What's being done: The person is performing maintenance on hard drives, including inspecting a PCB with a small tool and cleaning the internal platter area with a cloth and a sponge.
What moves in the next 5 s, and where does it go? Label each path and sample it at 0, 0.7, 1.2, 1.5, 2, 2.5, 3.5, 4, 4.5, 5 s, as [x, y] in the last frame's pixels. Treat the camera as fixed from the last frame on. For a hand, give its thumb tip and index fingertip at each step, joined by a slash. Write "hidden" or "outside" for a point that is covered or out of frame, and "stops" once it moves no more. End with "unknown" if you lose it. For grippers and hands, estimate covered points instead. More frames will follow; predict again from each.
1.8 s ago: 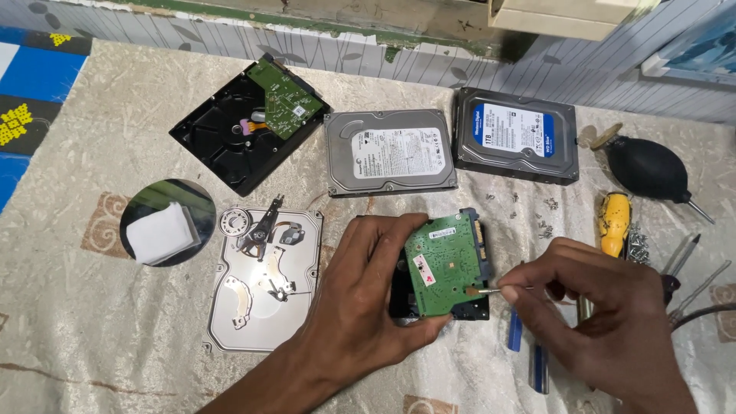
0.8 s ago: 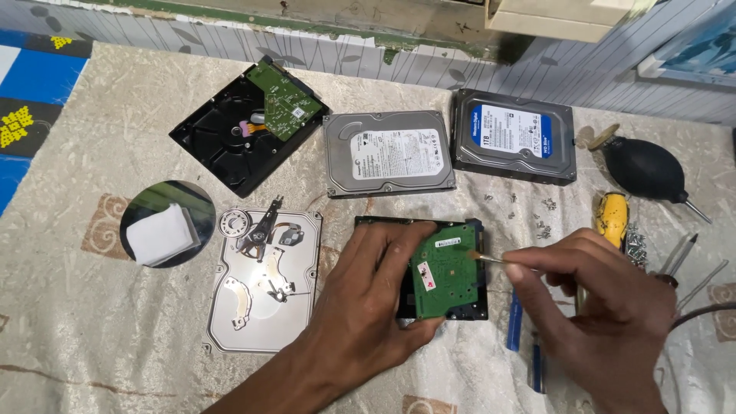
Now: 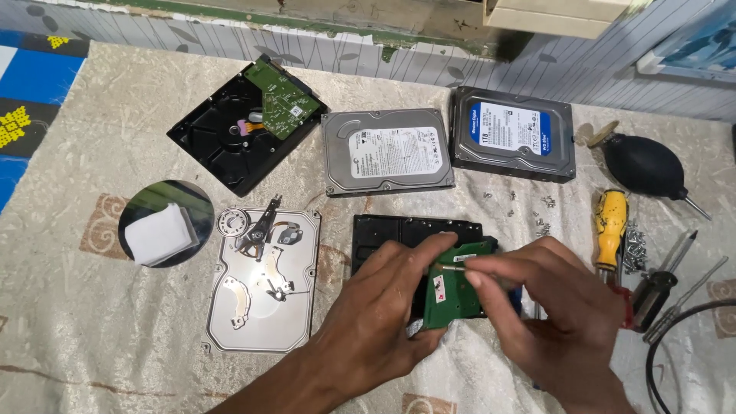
green hard drive circuit board: [453, 287] [448, 271] [444, 259] [450, 279] [456, 238] [431, 254] [423, 242] [426, 246] [415, 237] [422, 243]
small metal-handled brush: [455, 268] [482, 261] [523, 285] [501, 287] [492, 256] [501, 253] [500, 257] [465, 267] [455, 294] [471, 277]
left hand: [439, 331]/[447, 234] [455, 338]/[425, 225] [373, 273]/[472, 281] [389, 270]/[483, 333] [468, 343]/[420, 212] [445, 330]/[424, 193] [436, 312]/[415, 185] [433, 318]/[420, 188] [428, 304]/[409, 180] [432, 308]/[417, 190]
right hand: [470, 271]/[474, 263] [499, 262]/[497, 265] [533, 280]/[520, 284] [513, 290]/[501, 285] [503, 262]/[493, 251] [517, 262]/[525, 256] [521, 272]/[520, 260] [489, 305]/[476, 285] [474, 310]/[462, 304] [492, 305]/[481, 301]

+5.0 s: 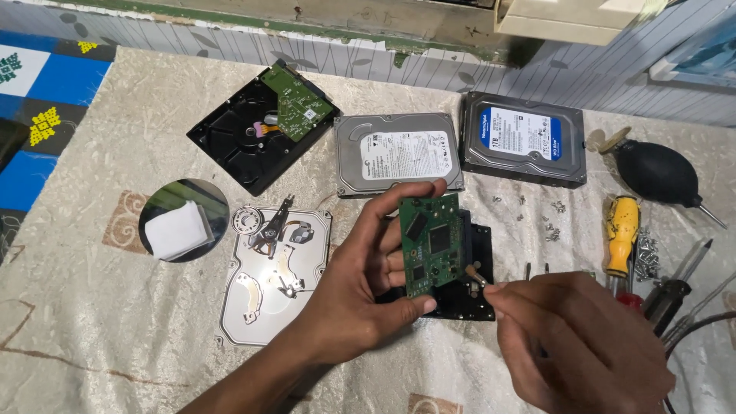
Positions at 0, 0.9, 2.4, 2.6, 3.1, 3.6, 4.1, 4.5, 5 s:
green hard drive circuit board: [434, 244] [438, 247] [452, 270] [455, 270] [456, 273] [456, 275] [455, 274] [460, 278] [461, 279]
small metal-handled brush: [482, 279] [481, 285] [466, 273] [443, 305] [453, 328] [459, 346] [464, 334] [476, 321] [486, 323]
left hand: [443, 308]/[430, 192] [442, 306]/[438, 203] [454, 332]/[460, 224] [445, 334]/[460, 226] [455, 336]/[462, 222] [460, 343]/[459, 216] [458, 347]/[455, 215] [459, 352]/[461, 218] [457, 341]/[468, 225]
right hand: [502, 307]/[491, 303] [499, 300]/[485, 299] [491, 305]/[478, 291] [459, 316]/[451, 315] [489, 349]/[460, 342] [494, 358]/[463, 358] [502, 344]/[473, 349] [503, 324]/[490, 323] [521, 320]/[503, 333]

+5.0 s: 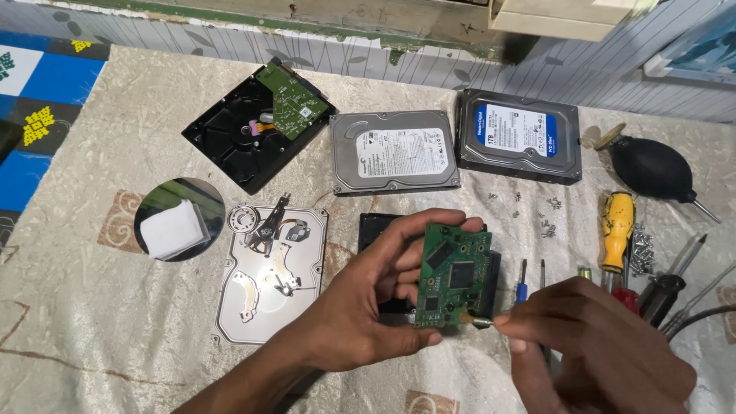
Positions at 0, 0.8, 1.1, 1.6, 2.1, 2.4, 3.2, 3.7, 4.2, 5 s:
green hard drive circuit board: [457, 276] [459, 283] [457, 283] [465, 295] [484, 296] [484, 295] [458, 279] [455, 272] [455, 277] [454, 305]
small metal-handled brush: [481, 320] [471, 307] [464, 307] [651, 206] [628, 255] [580, 288] [560, 271] stops
left hand: [452, 338]/[463, 221] [449, 346]/[466, 228] [451, 343]/[464, 228] [451, 349]/[471, 238] [482, 347]/[463, 240] [478, 347]/[464, 242] [463, 332]/[460, 232] [463, 339]/[444, 214] [440, 280]/[461, 263] [429, 288]/[425, 288]
right hand: [516, 316]/[498, 329] [510, 317]/[486, 309] [492, 300]/[473, 309] [687, 210]/[694, 203] [643, 238]/[638, 245] [578, 263]/[580, 285] [467, 332]/[488, 254] [470, 285]/[485, 253] [470, 280]/[487, 255] [491, 269]/[495, 273]

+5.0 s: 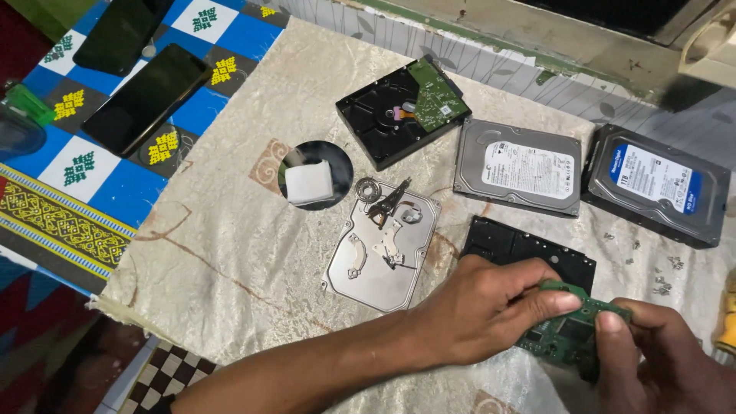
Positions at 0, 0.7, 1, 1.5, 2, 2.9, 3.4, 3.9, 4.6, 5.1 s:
green hard drive circuit board: [569, 329] [526, 330] [461, 305] [313, 249] [288, 239] stops
black empty hard drive casing: [529, 259] [529, 259] [529, 259] [529, 259] [529, 259] [529, 259] [536, 280] [548, 285] [565, 283] [548, 286]
left hand: [569, 304]/[553, 304] [500, 378]/[533, 274] [442, 353]/[456, 252] [331, 289]/[267, 224] [308, 271]/[245, 221] [298, 271]/[260, 209] [480, 310]/[514, 205] [489, 331]/[530, 195] [532, 343]/[500, 180] [509, 263]/[507, 225]
right hand: [612, 307]/[612, 313] [570, 297]/[557, 316] [572, 297]/[560, 258] [548, 307]/[567, 268] [536, 301]/[548, 263] [553, 355]/[599, 246] [518, 354]/[566, 244] [526, 349]/[607, 249] [536, 348]/[633, 246] [529, 351]/[597, 248]

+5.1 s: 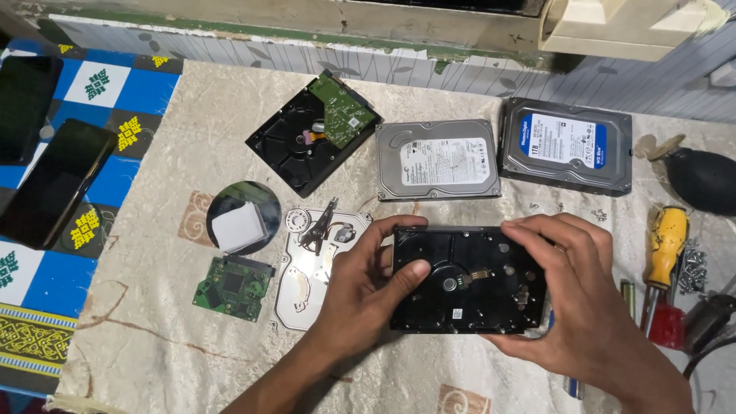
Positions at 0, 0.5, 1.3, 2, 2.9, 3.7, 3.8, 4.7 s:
black empty hard drive casing: [467, 279] [459, 280] [456, 268] [474, 269] [476, 266] [481, 273] stops
left hand: [426, 268]/[424, 227] [411, 249]/[413, 231] [399, 240]/[400, 221] [412, 248]/[414, 232] [443, 284]/[413, 234] [456, 296]/[422, 241] stops
right hand: [478, 335]/[509, 229] [472, 332]/[504, 229] [500, 279]/[541, 200] [522, 276]/[567, 212] [524, 275]/[569, 219] [504, 273]/[559, 223] [504, 273]/[559, 223] [479, 282]/[553, 218]

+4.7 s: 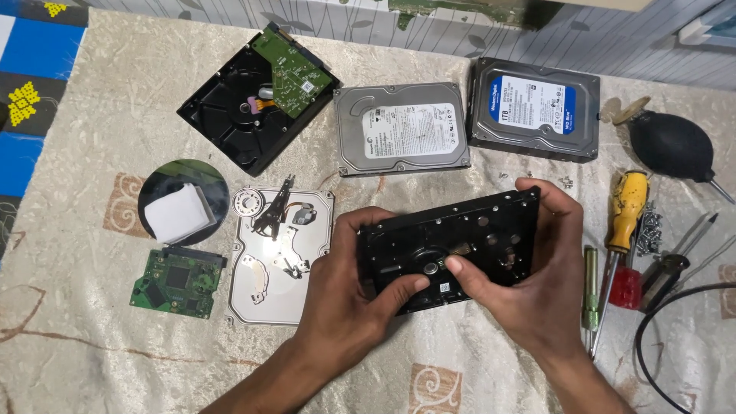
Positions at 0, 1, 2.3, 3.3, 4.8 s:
black empty hard drive casing: [449, 251] [452, 247] [457, 251] [437, 240] [452, 219]
left hand: [430, 280]/[390, 221] [423, 282]/[385, 227] [417, 274]/[395, 232] [374, 232]/[372, 170] [380, 206]/[393, 164]
right hand: [450, 261]/[526, 189] [483, 256]/[537, 196] [506, 265]/[553, 240] [552, 223]/[488, 241] [491, 262]/[517, 201]

